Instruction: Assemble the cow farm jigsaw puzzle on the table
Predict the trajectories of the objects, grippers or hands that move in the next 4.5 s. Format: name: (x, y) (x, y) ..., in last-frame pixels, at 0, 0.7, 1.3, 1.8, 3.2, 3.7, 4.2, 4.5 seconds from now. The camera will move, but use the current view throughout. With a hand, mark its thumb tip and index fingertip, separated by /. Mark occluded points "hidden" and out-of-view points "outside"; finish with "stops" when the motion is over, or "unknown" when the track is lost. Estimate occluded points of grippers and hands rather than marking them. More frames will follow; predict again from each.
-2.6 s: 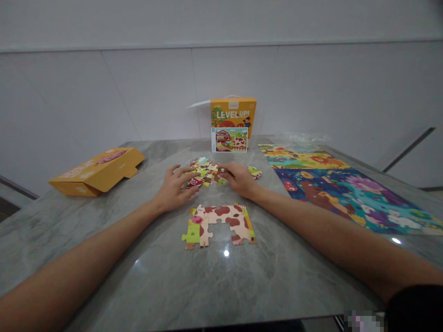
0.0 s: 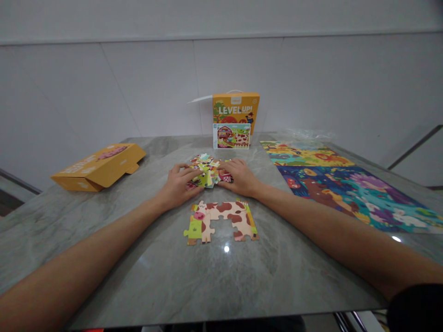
left hand: (201, 187)/(203, 173) (203, 189)/(208, 178) (187, 182)/(200, 167) (198, 191)/(214, 181) (196, 188)/(213, 176) (196, 191)/(215, 178) (192, 185)/(206, 168) (193, 183)/(200, 167)
right hand: (218, 184)/(217, 171) (217, 184)/(214, 171) (215, 185)/(215, 169) (215, 186)/(213, 170) (226, 183)/(223, 164) (225, 183)/(220, 165) (229, 181)/(230, 162) (232, 185)/(236, 168)

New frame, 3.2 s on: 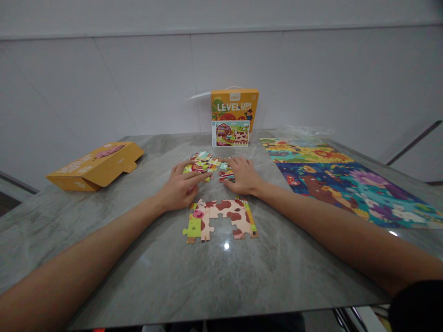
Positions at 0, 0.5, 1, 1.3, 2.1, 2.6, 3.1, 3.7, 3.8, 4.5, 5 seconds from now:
left hand: (195, 187)/(211, 174) (195, 189)/(213, 176) (191, 184)/(204, 166) (191, 182)/(198, 165) (205, 193)/(213, 173) (202, 185)/(206, 167) (200, 185)/(201, 170) (209, 200)/(219, 178) (206, 193)/(214, 172) (201, 185)/(204, 169) (202, 189)/(208, 177)
right hand: (224, 181)/(221, 162) (224, 181)/(219, 163) (228, 179)/(229, 159) (230, 183)/(235, 166) (229, 181)/(229, 163) (231, 175)/(240, 162) (235, 181)/(239, 168) (224, 188)/(223, 170) (229, 180)/(232, 161) (239, 175)/(239, 161) (237, 176)/(237, 168)

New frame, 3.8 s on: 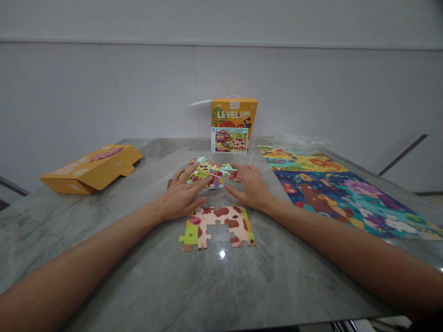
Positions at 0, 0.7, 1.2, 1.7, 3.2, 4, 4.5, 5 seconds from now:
pale blue and green puzzle piece: hidden hidden hidden hidden (202, 160) (204, 161) (206, 188) (208, 186)
left hand: (205, 198)/(213, 177) (199, 191)/(202, 174) (200, 195)/(206, 182) (200, 194)/(203, 175) (184, 187)/(191, 178) (188, 188)/(196, 172) (197, 187)/(206, 183) (201, 192)/(208, 174)
right hand: (228, 187)/(230, 167) (237, 181)/(238, 167) (236, 182)/(235, 174) (226, 191)/(220, 181) (209, 178)/(207, 176) (211, 165)/(212, 166) (218, 184)/(212, 183) (221, 195)/(210, 197)

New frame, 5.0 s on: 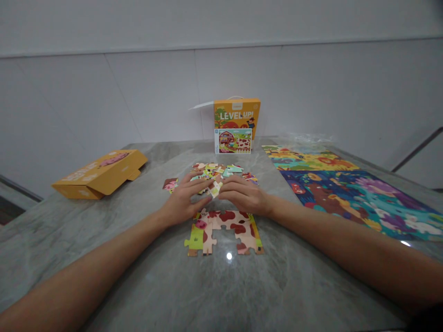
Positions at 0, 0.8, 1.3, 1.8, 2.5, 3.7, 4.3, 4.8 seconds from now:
pink puzzle piece with brown cow spots: hidden (199, 166) (199, 166) (210, 172) (232, 185) (234, 197) (227, 198) (225, 201)
left hand: (207, 195)/(214, 177) (189, 177)/(191, 173) (194, 185)/(195, 176) (197, 190)/(199, 178) (205, 193)/(208, 178) (217, 214)/(231, 195) (217, 209)/(217, 206) (216, 212)/(217, 209)
right hand: (227, 198)/(217, 200) (226, 184)/(225, 183) (205, 166)/(203, 160) unknown

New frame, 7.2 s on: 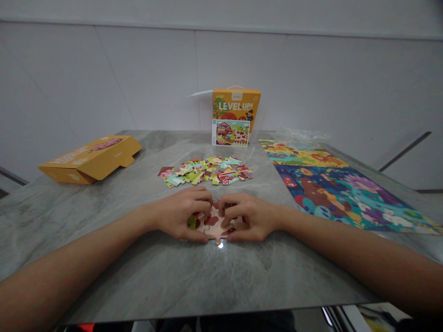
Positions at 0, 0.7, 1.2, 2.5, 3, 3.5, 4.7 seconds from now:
left hand: (209, 241)/(203, 223) (209, 242)/(204, 223) (208, 242)/(206, 224) (210, 242)/(207, 225) (210, 242)/(208, 225) (209, 241)/(207, 225) (207, 224)/(210, 220)
right hand: (229, 242)/(227, 232) (229, 242)/(228, 232) (228, 242)/(228, 233) (228, 238)/(228, 233) (231, 228)/(228, 232) (233, 228)/(228, 232) (239, 217)/(237, 225)

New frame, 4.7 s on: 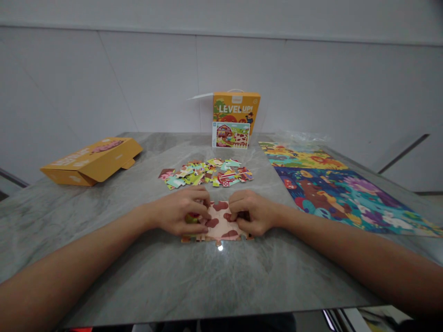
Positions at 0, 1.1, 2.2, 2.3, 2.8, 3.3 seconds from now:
green and white puzzle piece: (186, 171) (188, 169) (191, 170) (191, 170) (191, 171) (214, 184)
left hand: (208, 226)/(211, 222) (184, 175)/(186, 160) (191, 179)/(190, 176) (191, 179)/(192, 178) (191, 176)/(190, 174) (205, 190)/(212, 179)
right hand: (239, 219)/(238, 227) (239, 193)/(234, 194) (239, 191)/(232, 190) (239, 191)/(231, 191) (238, 190)/(231, 191) (229, 212)/(210, 194)

